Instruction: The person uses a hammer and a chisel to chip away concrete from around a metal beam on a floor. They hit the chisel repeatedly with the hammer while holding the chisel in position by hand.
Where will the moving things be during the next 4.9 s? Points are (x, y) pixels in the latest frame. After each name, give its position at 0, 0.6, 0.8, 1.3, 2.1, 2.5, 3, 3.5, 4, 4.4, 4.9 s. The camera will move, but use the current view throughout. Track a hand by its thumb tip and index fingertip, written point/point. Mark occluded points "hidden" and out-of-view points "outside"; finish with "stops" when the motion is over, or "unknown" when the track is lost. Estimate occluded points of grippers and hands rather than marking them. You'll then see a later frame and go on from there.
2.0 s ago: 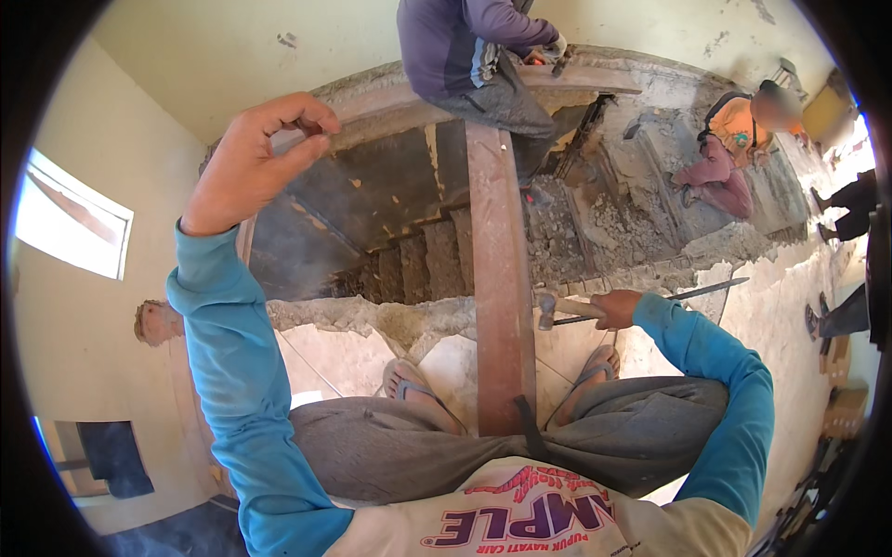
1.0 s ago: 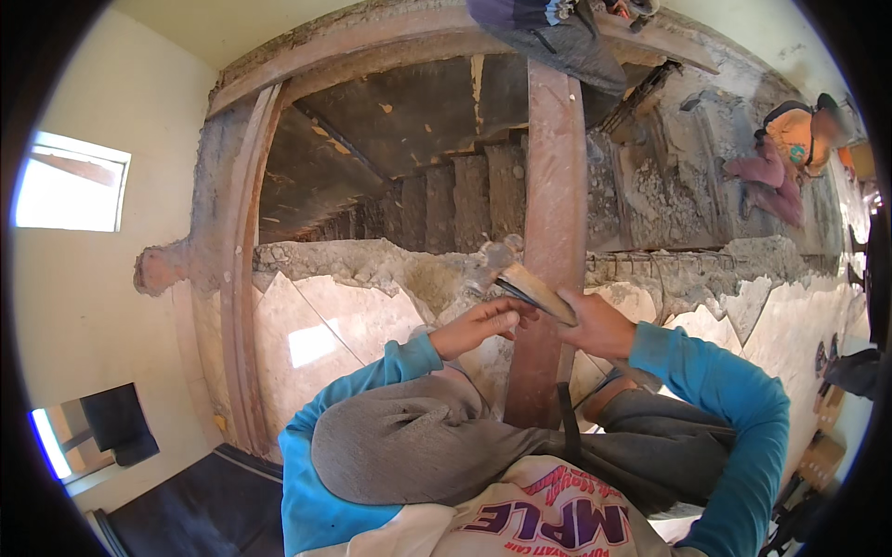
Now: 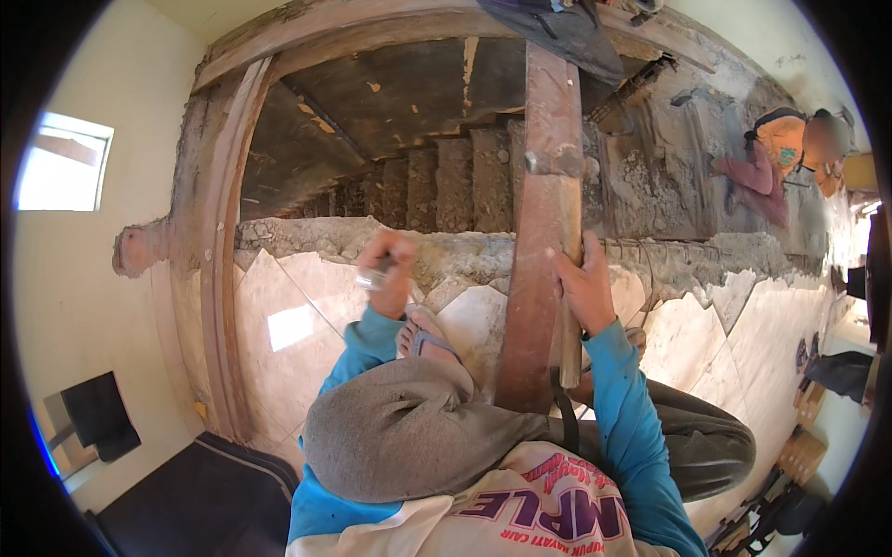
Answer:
ball-peen hammer with wooden handle: (569, 234) (606, 249) (651, 305) (700, 378) (558, 336) (723, 436) (749, 400) (682, 318) (581, 297) (539, 300) (683, 368)
dark steel chisel: (382, 267) (463, 298) (462, 300) (460, 273) (465, 272) (465, 261) (460, 258) (452, 256) (453, 250) (454, 249) (457, 243)
left hand: (401, 242)/(402, 254) (493, 289)/(473, 300) (488, 283)/(469, 296) (478, 252)/(467, 272) (483, 244)/(470, 264) (480, 240)/(469, 259) (478, 236)/(467, 255) (468, 232)/(459, 252) (470, 226)/(463, 247) (478, 224)/(471, 244) (474, 217)/(463, 239)
right hand: (553, 251)/(561, 239) (578, 289)/(595, 269) (591, 326)/(600, 320) (630, 371)/(630, 368) (540, 367)/(548, 380) (662, 398)/(644, 402) (695, 384)/(676, 378) (635, 332)/(629, 341) (554, 344)/(562, 346) (537, 333)/(545, 338) (615, 344)/(602, 351)

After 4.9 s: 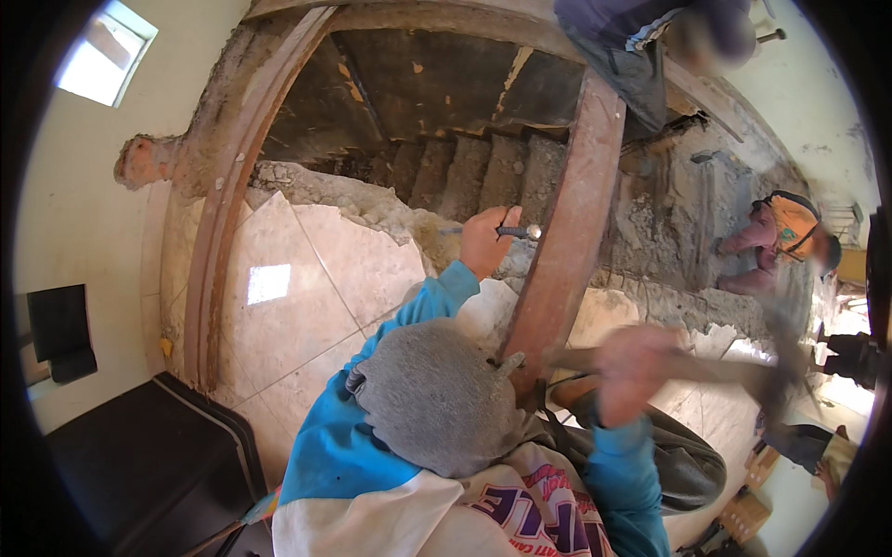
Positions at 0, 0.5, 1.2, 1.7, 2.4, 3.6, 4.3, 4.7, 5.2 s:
ball-peen hammer with wooden handle: (704, 369) (756, 374) (626, 284) (743, 381) (568, 283) (570, 296) (584, 294) (579, 307) (722, 383)
right hand: (651, 341)/(636, 347) (746, 351)/(727, 358) (604, 298)/(598, 309) (708, 340)/(701, 335) (553, 315)/(554, 315) (553, 322)/(555, 329) (564, 331)/(569, 335) (564, 354)/(569, 347) (657, 350)/(648, 361)

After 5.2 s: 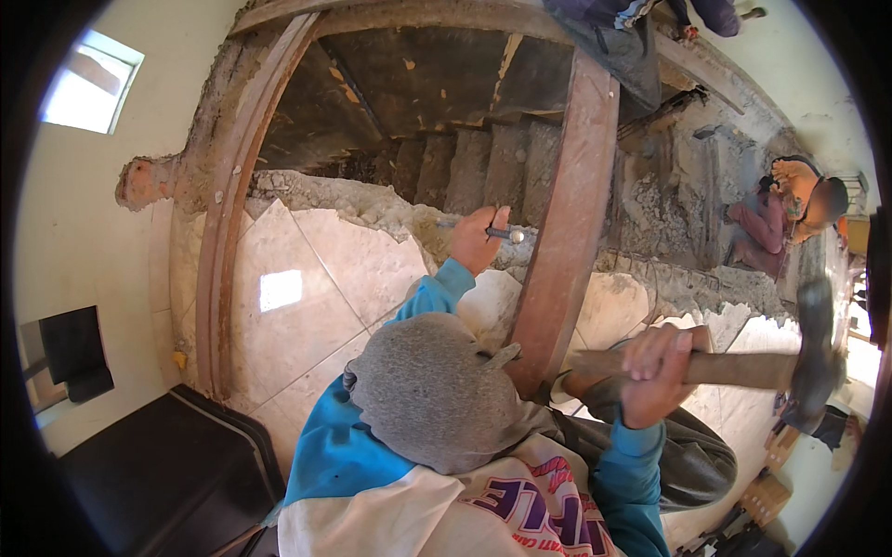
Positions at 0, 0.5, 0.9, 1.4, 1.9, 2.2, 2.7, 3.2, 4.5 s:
ball-peen hammer with wooden handle: (732, 369) (598, 301) (593, 308) (663, 282) (649, 258) (715, 273) (641, 270) (615, 277) (655, 286)
dark steel chisel: (485, 231) (440, 274) (436, 271) (508, 243) (506, 212) (503, 209) (510, 208) (507, 204) (521, 227)
left hand: (506, 211)/(492, 228) (457, 259)/(451, 273) (451, 245)/(447, 264) (534, 226)/(517, 240) (528, 189)/(510, 211) (522, 185)/(509, 206) (530, 187)/(515, 206) (527, 191)/(513, 208) (548, 211)/(527, 223)
right hand: (661, 335)/(652, 347) (577, 328)/(579, 328) (574, 328)/(576, 338) (631, 311)/(630, 322) (609, 299)/(609, 313) (670, 294)/(664, 301) (608, 320)/(612, 329) (593, 322)/(598, 331) (624, 316)/(624, 328)

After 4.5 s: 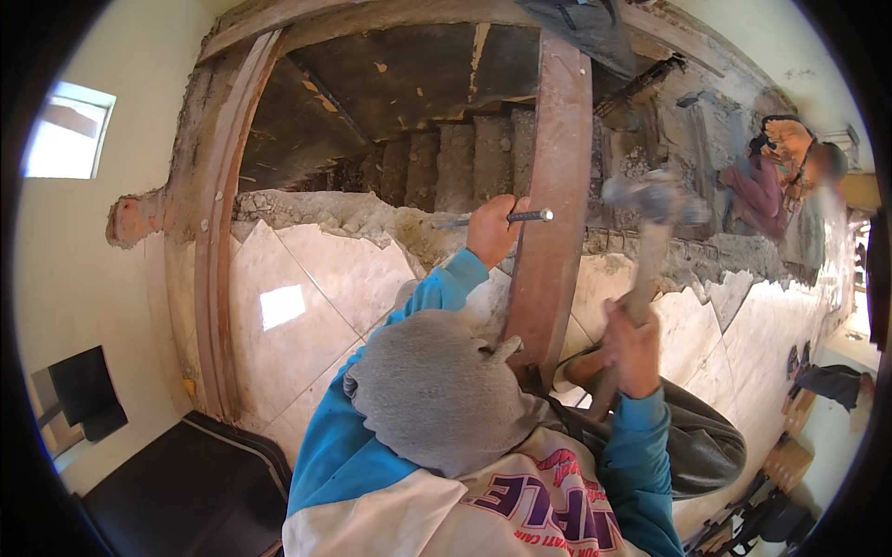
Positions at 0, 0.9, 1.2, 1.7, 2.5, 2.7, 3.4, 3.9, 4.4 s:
ball-peen hammer with wooden handle: (645, 267) (571, 317) (573, 324) (573, 334) (571, 320) (571, 320) (571, 320) (571, 320) (555, 325)
dark steel chisel: (502, 219) (509, 208) (502, 197) (507, 195) (486, 195) (490, 194) (471, 181) (468, 181) (494, 209)
left hand: (528, 200)/(508, 214) (534, 197)/(513, 207) (518, 192)/(506, 201) (523, 190)/(507, 203) (516, 186)/(511, 188) (513, 182)/(507, 186) (499, 175)/(494, 180) (488, 173)/(484, 181) (508, 201)/(499, 210)
right hand: (614, 302)/(616, 314) (570, 347)/(582, 350) (563, 344)/(563, 351) (564, 339)/(559, 348) (447, 294)/(482, 237) (449, 268)/(489, 213) (445, 275)/(478, 225) (454, 272)/(482, 229) (546, 331)/(550, 332)

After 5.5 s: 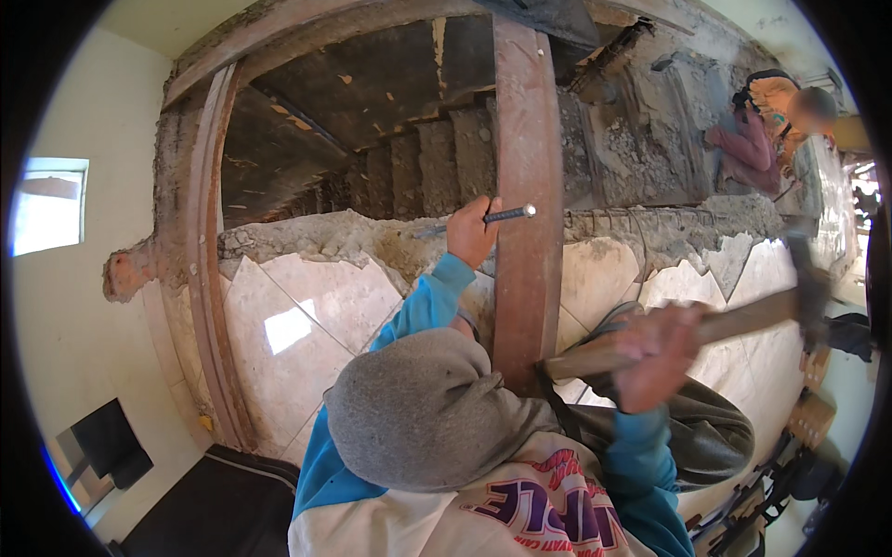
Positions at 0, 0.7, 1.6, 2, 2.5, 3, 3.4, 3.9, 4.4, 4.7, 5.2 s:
ball-peen hammer with wooden handle: (732, 322) (578, 272) (770, 318) (594, 274) (659, 271) (703, 264) (599, 304) (738, 436) (777, 413) (516, 302) (516, 291)
dark steel chisel: (481, 220) (479, 214) (477, 223) (484, 244) (473, 250) (469, 245) (453, 238) (444, 239) (436, 235) (443, 229) (435, 228)
left hand: (500, 201)/(483, 218) (497, 201)/(481, 218) (496, 204)/(480, 222) (502, 227)/(486, 237) (494, 226)/(477, 243) (490, 222)/(474, 238) (471, 210)/(458, 232) (458, 211)/(450, 233) (452, 205)/(444, 228) (461, 199)/(450, 220) (449, 199)/(442, 220)
right hand: (670, 310)/(669, 301) (565, 310)/(566, 301) (738, 306)/(726, 301) (572, 314)/(572, 318) (628, 293)/(627, 306) (660, 292)/(654, 295) (589, 344)/(584, 350) (674, 377)/(657, 366) (740, 371)/(748, 332) (519, 345)/(519, 335) (532, 331)/(533, 331)

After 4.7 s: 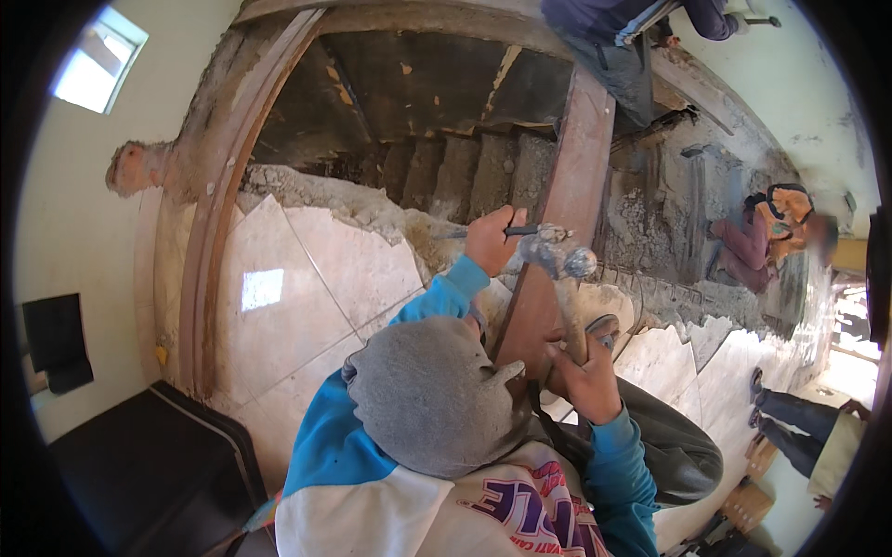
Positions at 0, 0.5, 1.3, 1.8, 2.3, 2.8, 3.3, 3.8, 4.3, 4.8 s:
ball-peen hammer with wooden handle: (570, 306) (577, 296) (632, 290) (561, 295) (606, 291) (743, 407) (777, 393) (741, 333) (673, 282) (584, 291)
dark steel chisel: (499, 231) (492, 228) (482, 222) (492, 231) (492, 227) (489, 229) (484, 230) (485, 232) (480, 227) (482, 222)
left hand: (526, 210)/(507, 225) (515, 206)/(499, 223) (504, 199)/(490, 216) (519, 206)/(501, 221) (513, 207)/(496, 222) (512, 211)/(495, 227) (505, 210)/(489, 228) (508, 215)/(491, 231) (499, 207)/(484, 224) (503, 203)/(487, 219)
right hand: (554, 348)/(552, 341) (572, 337)/(568, 339) (596, 332)/(593, 337) (548, 345)/(551, 342) (594, 329)/(585, 338) (687, 353)/(669, 351) (751, 371)/(737, 366) (674, 341)/(661, 335) (618, 324)/(619, 322) (563, 342)/(567, 344)

